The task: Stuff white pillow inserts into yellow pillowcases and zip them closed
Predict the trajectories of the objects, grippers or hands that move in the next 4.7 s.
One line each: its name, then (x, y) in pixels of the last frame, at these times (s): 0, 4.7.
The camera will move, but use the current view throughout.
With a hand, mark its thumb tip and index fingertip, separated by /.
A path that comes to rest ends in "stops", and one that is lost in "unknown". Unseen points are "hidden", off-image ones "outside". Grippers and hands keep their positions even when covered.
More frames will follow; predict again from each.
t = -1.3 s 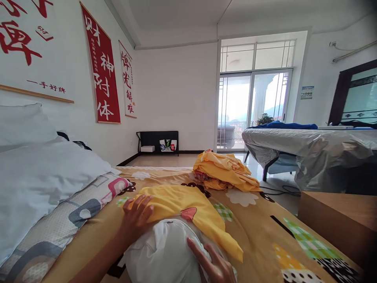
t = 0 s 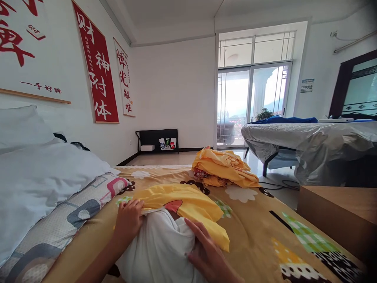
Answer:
white pillow insert: (162, 242) (166, 210)
yellow pillowcase with cartoon print: (180, 201) (210, 215)
left hand: (138, 211)/(145, 207) (143, 196)/(146, 190)
right hand: (187, 250)/(184, 222) (156, 192)/(151, 194)

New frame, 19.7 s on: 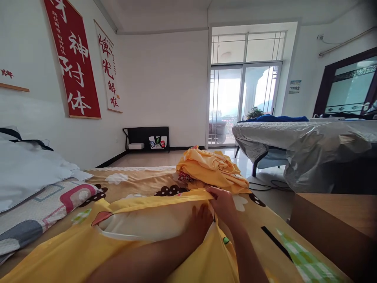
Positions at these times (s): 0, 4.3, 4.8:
yellow pillowcase with cartoon print: (159, 248) (139, 255) (138, 262)
right hand: (211, 199)/(202, 194) (240, 264)/(248, 281) (254, 281)/(249, 276)

